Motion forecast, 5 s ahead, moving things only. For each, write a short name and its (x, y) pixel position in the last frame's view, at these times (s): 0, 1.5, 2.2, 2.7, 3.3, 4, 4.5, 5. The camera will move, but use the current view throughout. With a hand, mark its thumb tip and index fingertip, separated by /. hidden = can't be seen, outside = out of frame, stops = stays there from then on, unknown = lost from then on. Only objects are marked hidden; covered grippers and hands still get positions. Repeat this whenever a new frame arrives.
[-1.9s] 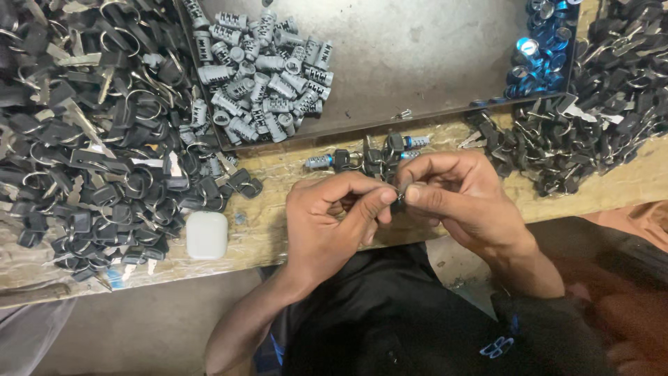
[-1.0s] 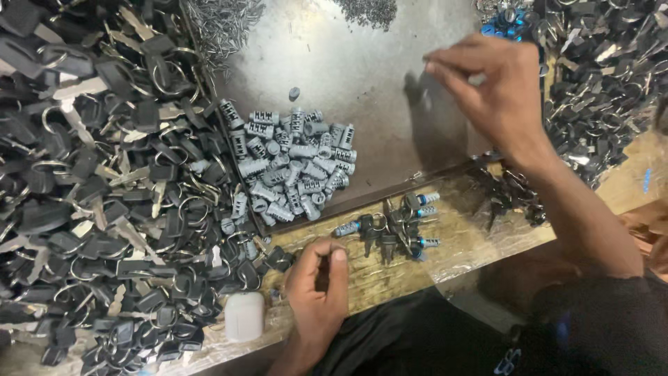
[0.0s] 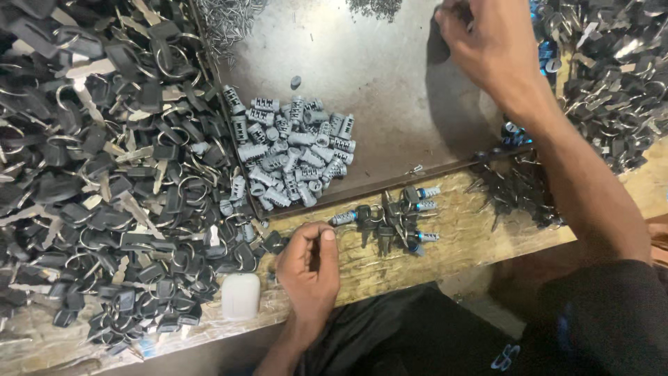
grey lock cylinder: hidden hidden hidden (416, 256) (407, 255) (341, 259) (346, 251) (341, 248)
tiny metal shutter with spring: hidden (373, 240) (346, 236) (405, 251) (401, 246) hidden hidden hidden
left hand: (329, 233)/(331, 232) (373, 244)/(376, 237) (346, 237)/(349, 238) (396, 254)/(407, 264) (394, 253)/(389, 257) (339, 255)/(336, 249) (344, 253)/(339, 246) (339, 249)/(334, 240)

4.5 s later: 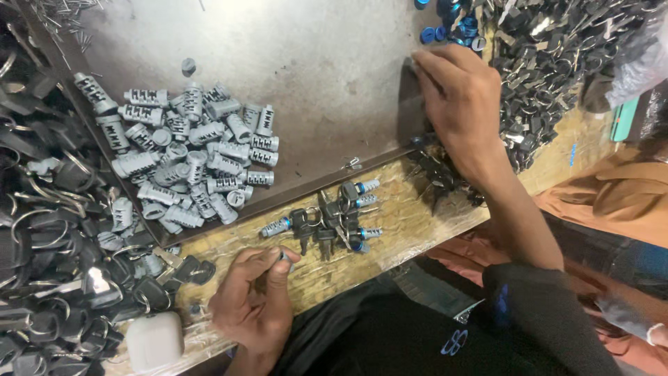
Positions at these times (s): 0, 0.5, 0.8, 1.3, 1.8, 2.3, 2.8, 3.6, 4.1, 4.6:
grey lock cylinder: (284, 257) (279, 255) (275, 250) (303, 269) (334, 308) (331, 302) (267, 271) (287, 270) (284, 247) (284, 246)
blue metal cap: hidden hidden (384, 70) (375, 143) (338, 293) (336, 297) (276, 265) (293, 269) (290, 247) (292, 251)
bunch of black keys with lock cylinders: (329, 219) (329, 219) (329, 219) (329, 219) (329, 219) (329, 219) (314, 225) (329, 239) (319, 236) (319, 236)
left hand: (282, 260)/(275, 253) (276, 255)/(269, 246) (277, 252)/(270, 245) (304, 267)/(298, 267) (338, 297)/(329, 283) (345, 290)/(349, 277) (283, 269)/(275, 259) (281, 265)/(284, 248) (284, 255)/(282, 233) (272, 245)/(270, 232)
right hand: (427, 67)/(426, 57) (417, 31)/(429, 22) (395, 85)/(398, 58) (383, 149)/(381, 150) (350, 325)/(342, 289) (335, 297)/(344, 294) (333, 249)/(302, 231) (324, 261)/(309, 254) (366, 94)/(355, 80) unknown

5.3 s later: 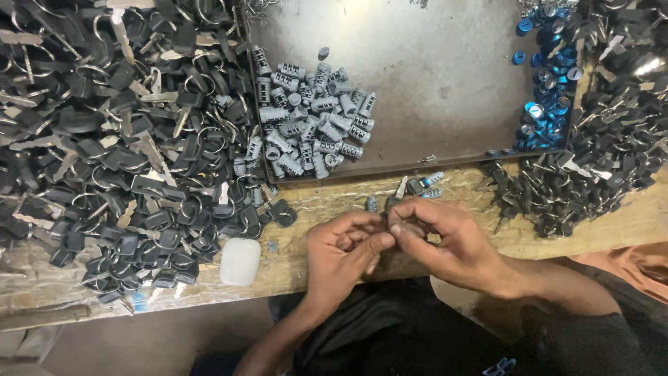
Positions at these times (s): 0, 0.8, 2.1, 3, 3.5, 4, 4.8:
tiny metal shutter with spring: (392, 233) hidden (371, 219) (369, 228) (378, 240) (384, 251) hidden
left hand: (384, 234)/(386, 229) (346, 219)/(351, 219) (365, 219)/(371, 219) (363, 227)/(364, 232) (374, 238)/(366, 238) (375, 248)/(375, 255) (338, 215)/(337, 217)
right hand: (398, 236)/(393, 221) (407, 123)/(407, 117) (384, 214)/(388, 203) (376, 231)/(373, 220) (385, 241)/(377, 235) (388, 253)/(386, 246) (369, 25)/(371, 16)

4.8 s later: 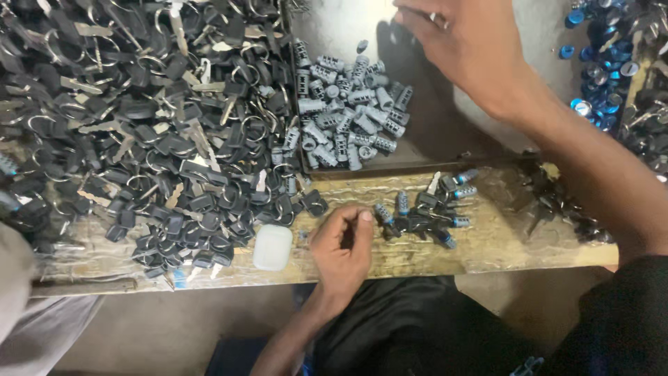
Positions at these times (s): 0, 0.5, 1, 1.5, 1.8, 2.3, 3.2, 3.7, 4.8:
grey lock cylinder: hidden hidden hidden hidden hidden hidden hidden (444, 235) (441, 250)
tiny metal shutter with spring: hidden hidden hidden (444, 194) (430, 208) (404, 234) (416, 237) (424, 238) (441, 249)
left hand: (367, 209)/(366, 211) (394, 189)/(389, 187) (417, 175)/(423, 168) (433, 202)/(442, 197) (417, 246)/(426, 239) (398, 235)/(402, 231) (388, 220)/(388, 218) (411, 234)/(426, 244) (438, 250)/(435, 255)

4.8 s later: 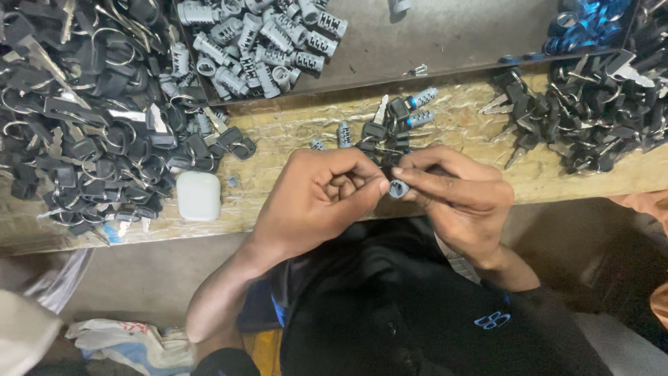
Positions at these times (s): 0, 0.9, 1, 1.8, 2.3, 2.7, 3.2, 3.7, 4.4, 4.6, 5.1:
grey lock cylinder: (317, 145) (317, 145) (317, 145) (317, 145) (317, 145) (317, 145) (324, 149) (349, 162) (337, 125) (328, 124) (321, 126)
blue metal cap: (328, 158) (328, 158) (328, 158) (328, 158) (328, 158) (328, 158) (337, 153) hidden hidden hidden (332, 127)
bunch of black keys with lock cylinders: (384, 136) (384, 136) (384, 136) (384, 136) (384, 136) (384, 136) (377, 152) (383, 157) (376, 133) (367, 132) (367, 137)
grey lock cylinder: (398, 188) (364, 184) (349, 185) (301, 156) (371, 241) (354, 227) (311, 174) (323, 166) (349, 155) (351, 159) (343, 163)
blue metal cap: outside outside outside outside (376, 234) (357, 221) (320, 172) (334, 165) (355, 155) (357, 159) (354, 162)
left hand: (385, 188)/(384, 194) (362, 192)/(357, 182) (343, 178)/(344, 172) (293, 159)/(288, 146) (376, 238)/(366, 227) (355, 217)/(367, 206) (330, 178)/(326, 165) (338, 169)/(335, 158) (350, 157)/(346, 144) (354, 167)/(356, 164) (347, 147)/(337, 128)
right hand: (409, 190)/(398, 167) (361, 217)/(376, 192) (396, 186)/(404, 151) outside (386, 245)/(386, 222) (372, 235)/(372, 222) (394, 195)/(386, 175) (405, 178)/(376, 158) (389, 163)/(367, 131) (378, 163)/(355, 129) outside

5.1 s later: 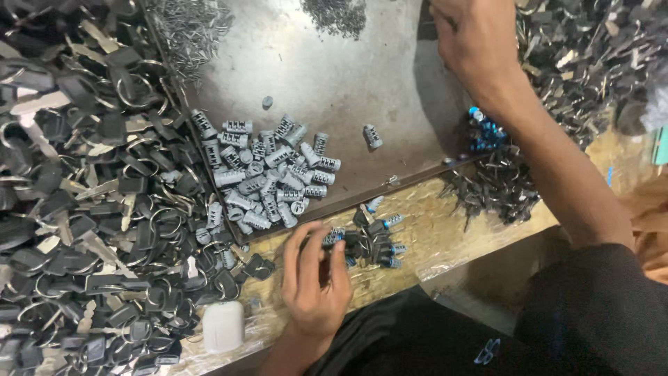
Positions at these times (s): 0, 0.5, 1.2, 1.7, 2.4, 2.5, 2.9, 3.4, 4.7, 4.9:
tiny metal shutter with spring: hidden hidden (385, 266) (378, 261) (367, 253) (366, 252) (393, 262) (383, 256) (363, 248) hidden
left hand: (338, 241)/(328, 228) (321, 238)/(315, 235) (380, 263)/(387, 259) (325, 242)/(324, 240) (338, 253)/(342, 255) (357, 256)/(358, 257) (384, 262)/(380, 260) (381, 261)/(375, 260) (356, 253)/(361, 258) (335, 248)/(342, 253)

